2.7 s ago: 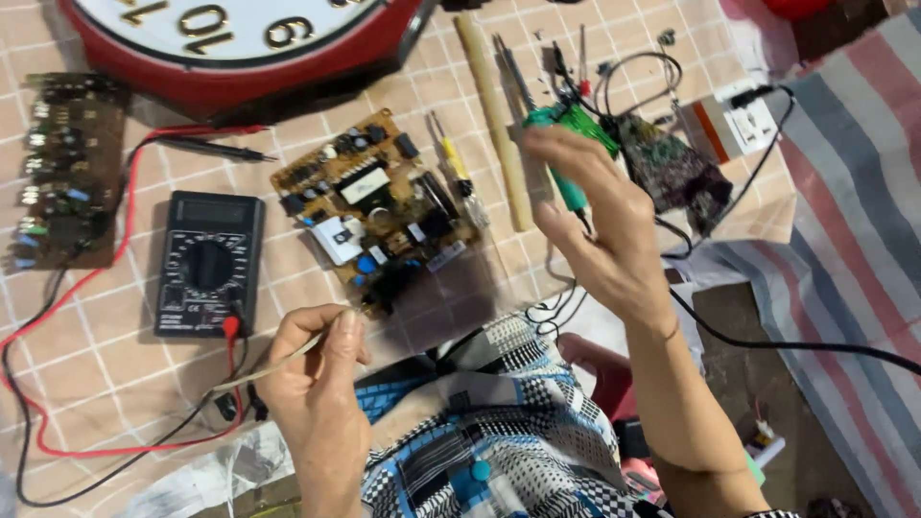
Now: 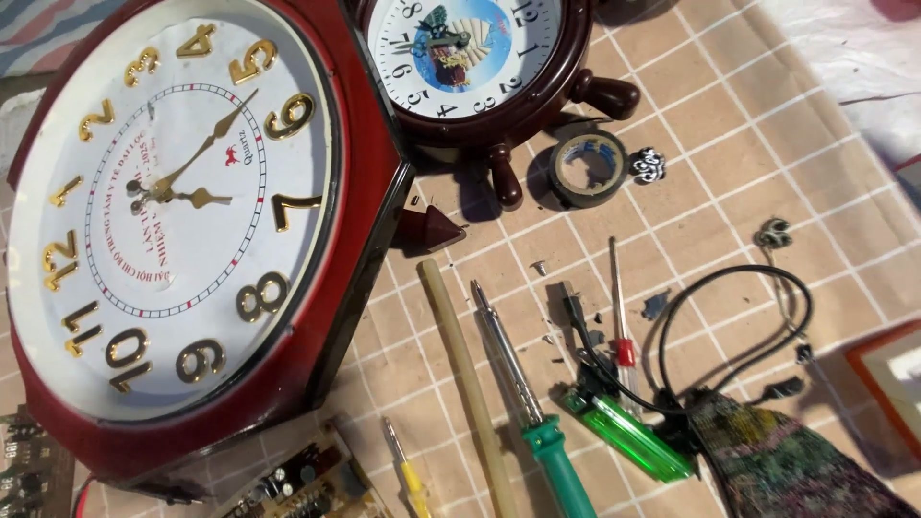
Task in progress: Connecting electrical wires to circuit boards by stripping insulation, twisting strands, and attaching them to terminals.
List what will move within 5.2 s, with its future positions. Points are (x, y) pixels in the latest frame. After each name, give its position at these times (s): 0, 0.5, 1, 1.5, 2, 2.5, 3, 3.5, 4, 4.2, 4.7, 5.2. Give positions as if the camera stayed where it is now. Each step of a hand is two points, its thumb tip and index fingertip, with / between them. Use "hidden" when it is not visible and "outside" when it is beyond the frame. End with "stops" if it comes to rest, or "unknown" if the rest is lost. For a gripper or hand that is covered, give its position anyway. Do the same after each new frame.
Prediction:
long dark brown circuit board: (29, 475) (29, 475) (29, 475) (29, 475) (29, 475) (29, 475) (29, 475) (29, 475) (29, 475) (29, 475) (29, 475) outside

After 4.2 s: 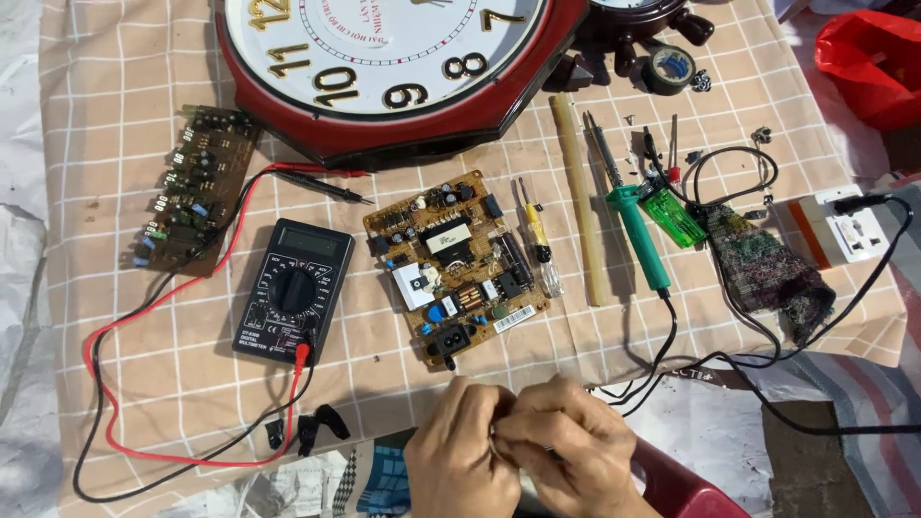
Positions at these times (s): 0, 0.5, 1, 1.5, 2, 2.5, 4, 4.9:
thin beige electrical wire: (494, 430) (540, 420) (635, 343) (655, 336) (658, 334) (656, 328) (643, 340) (680, 331)
long dark brown circuit board: (199, 190) (199, 190) (218, 181) (191, 175) (97, 90) (486, 274) (542, 313) (554, 347)
left hand: (497, 424)/(502, 417) (516, 419)/(516, 417) (254, 203)/(189, 167) (226, 209)/(142, 146) (99, 134)/(74, 96) (465, 292)/(455, 270) (522, 345)/(497, 325) (542, 398)/(507, 368)
right hand: (495, 439)/(501, 429) (543, 416)/(550, 421) (616, 355)/(625, 349) (639, 345)/(648, 344) (645, 342)/(653, 341) (654, 334)/(664, 322) (629, 357)/(641, 336) (626, 343)/(666, 333)

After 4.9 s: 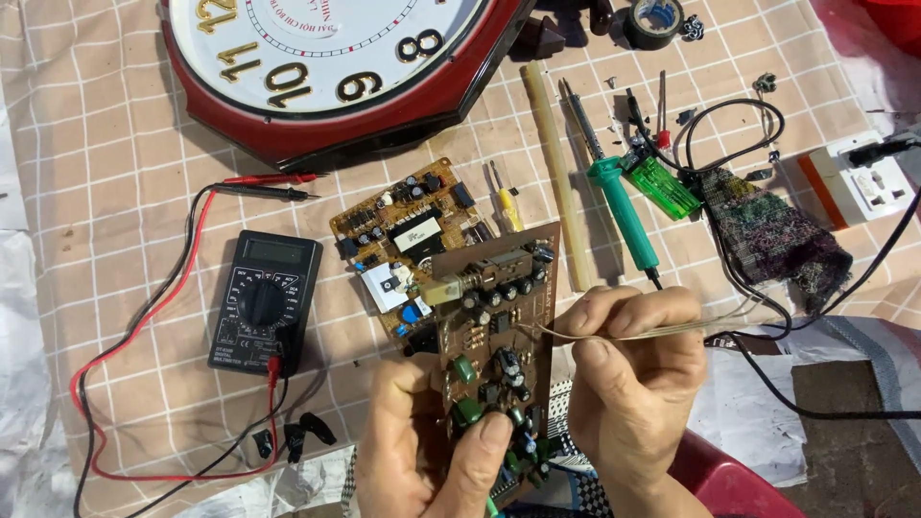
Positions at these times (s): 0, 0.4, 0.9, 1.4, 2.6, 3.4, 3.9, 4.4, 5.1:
thin beige electrical wire: (648, 332) (602, 349) (601, 346) (591, 351) (590, 348) (579, 352) (572, 360) (551, 352) (532, 392)
long dark brown circuit board: (494, 367) (489, 354) (493, 341) (464, 327) (478, 333) (462, 331) (445, 339) (451, 336) (483, 351)
left hand: (498, 417)/(463, 383) (501, 403)/(490, 359) (498, 391)/(509, 358) (494, 382)/(505, 373) (516, 385)/(505, 391) (486, 377)/(486, 377) (472, 383)/(469, 389) (473, 381)/(471, 389) (505, 395)/(500, 388)
right hand: (587, 349)/(633, 334) (574, 379)/(599, 343) (571, 375)/(591, 341) (557, 380)/(586, 347) (565, 369)/(594, 343) (587, 365)/(586, 336) (639, 340)/(636, 326) (613, 380)/(583, 289) (542, 405)/(551, 393)

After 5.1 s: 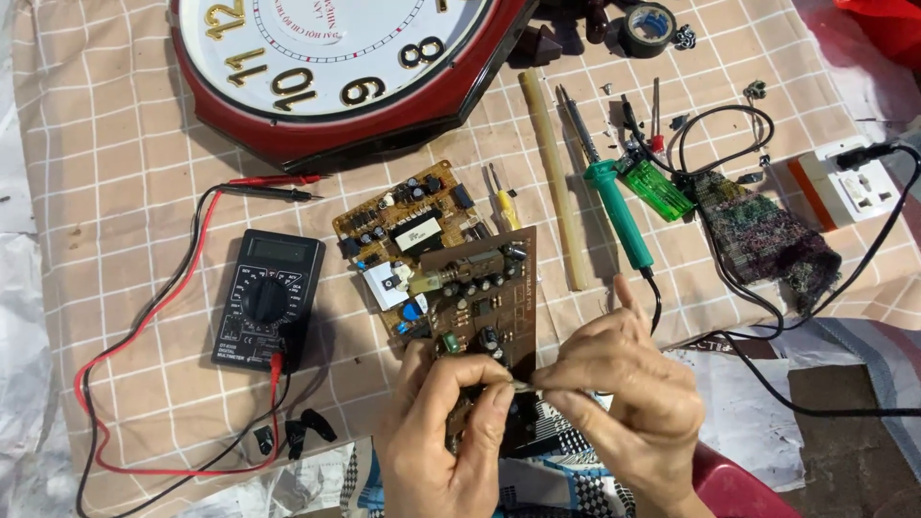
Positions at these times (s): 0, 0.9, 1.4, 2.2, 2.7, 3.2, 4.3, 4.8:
thin beige electrical wire: (530, 386) (561, 346) (562, 344) (563, 365) (549, 382) hidden (543, 385) (543, 387)
long dark brown circuit board: (482, 345) (506, 366) (514, 373) (525, 381) (535, 376) (554, 371) (547, 370) (546, 371)
left hand: (503, 389)/(498, 381) (518, 422)/(458, 359) (524, 430)/(468, 381) (528, 436)/(480, 380) (537, 435)/(492, 377) (541, 447)/(513, 381) (506, 412)/(500, 382) (516, 419)/(503, 382)
right hand: (540, 399)/(548, 387) (559, 363)/(570, 352) (559, 359)/(571, 343) (561, 369)/(574, 362) (554, 391)/(568, 377) (557, 394)/(566, 383) (558, 406)/(566, 389) (552, 403)/(560, 388)

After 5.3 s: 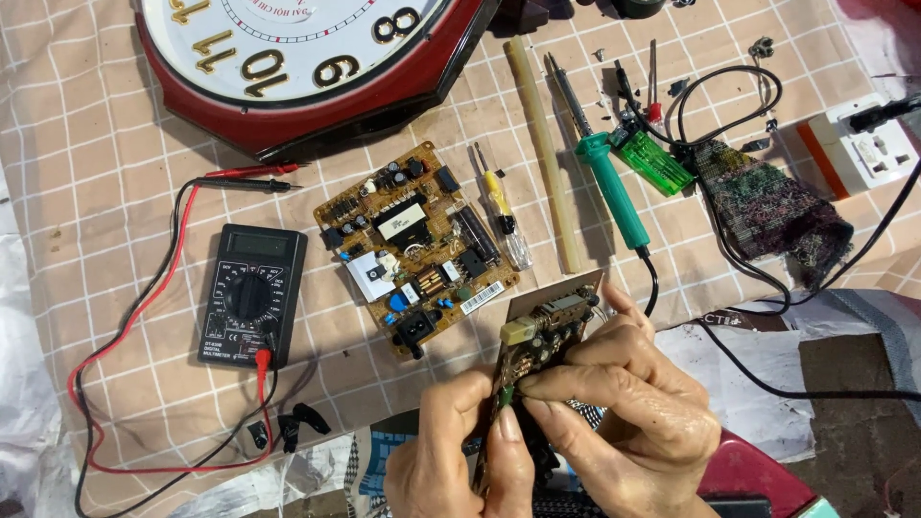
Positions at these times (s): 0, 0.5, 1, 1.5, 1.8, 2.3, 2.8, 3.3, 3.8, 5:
thin beige electrical wire: (539, 395) (554, 403) (568, 412) (530, 389) (546, 392) (524, 389) (532, 381) (540, 372) (547, 364) (517, 340)
long dark brown circuit board: (530, 367) (531, 367) (528, 367) (529, 373) (530, 373) (529, 374) (533, 376) (522, 360) (513, 372) (463, 391)
left hand: (499, 416)/(489, 389) (506, 412)/(495, 389) (498, 411)/(489, 381) (502, 410)/(490, 385) (506, 413)/(493, 385) (504, 411)/(489, 380) (507, 408)/(498, 382) (497, 399)/(487, 365) (490, 395)/(488, 352) (418, 355)/(421, 334)
right hand: (529, 406)/(536, 392) (530, 406)/(537, 391) (538, 403)/(527, 378) (535, 406)/(542, 393) (538, 404)/(550, 386) (533, 400)/(537, 393) (524, 395)/(534, 390) (512, 382)/(526, 362) (580, 375)/(591, 330) (597, 337)/(581, 307)

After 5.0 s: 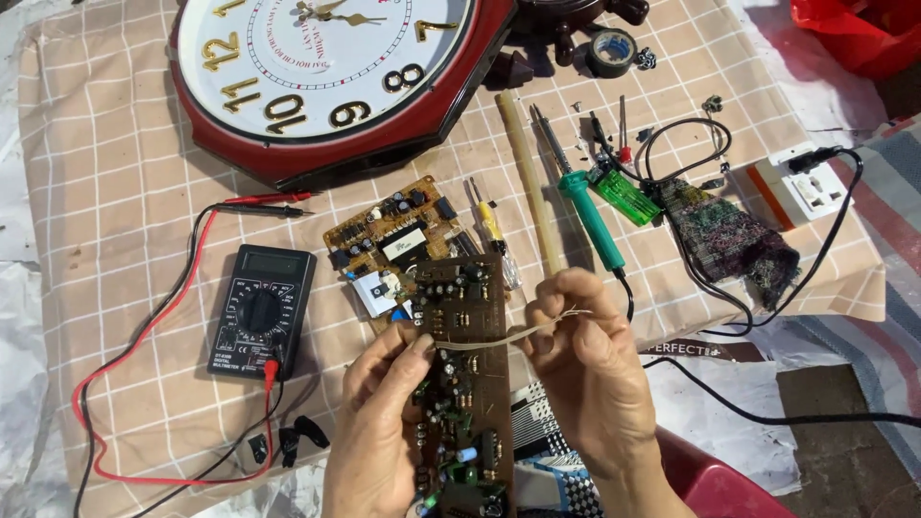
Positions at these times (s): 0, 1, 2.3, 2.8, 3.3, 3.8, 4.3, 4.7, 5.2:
thin beige electrical wire: (511, 337) (474, 351) (492, 341) (483, 338) (482, 344) (464, 332) (482, 333) (506, 344) (501, 345)
long dark brown circuit board: (463, 388) (410, 366) (446, 378) (451, 375) (435, 370) (430, 368) (462, 385) (472, 389) (460, 378)
left hand: (424, 354)/(425, 339) (379, 354)/(375, 359) (415, 357)/(415, 365) (412, 350)/(410, 353) (403, 364)/(401, 378) (397, 360)/(396, 366) (418, 354)/(418, 351) (427, 367)/(419, 342) (427, 349)/(423, 352)
right hand: (577, 326)/(564, 303) (549, 353)/(550, 365) (561, 325)/(571, 331) (556, 345)/(563, 351) (555, 335)/(560, 337) (589, 316)/(579, 317) (566, 297)/(543, 280) (573, 328)/(559, 314) (572, 357)/(560, 346)

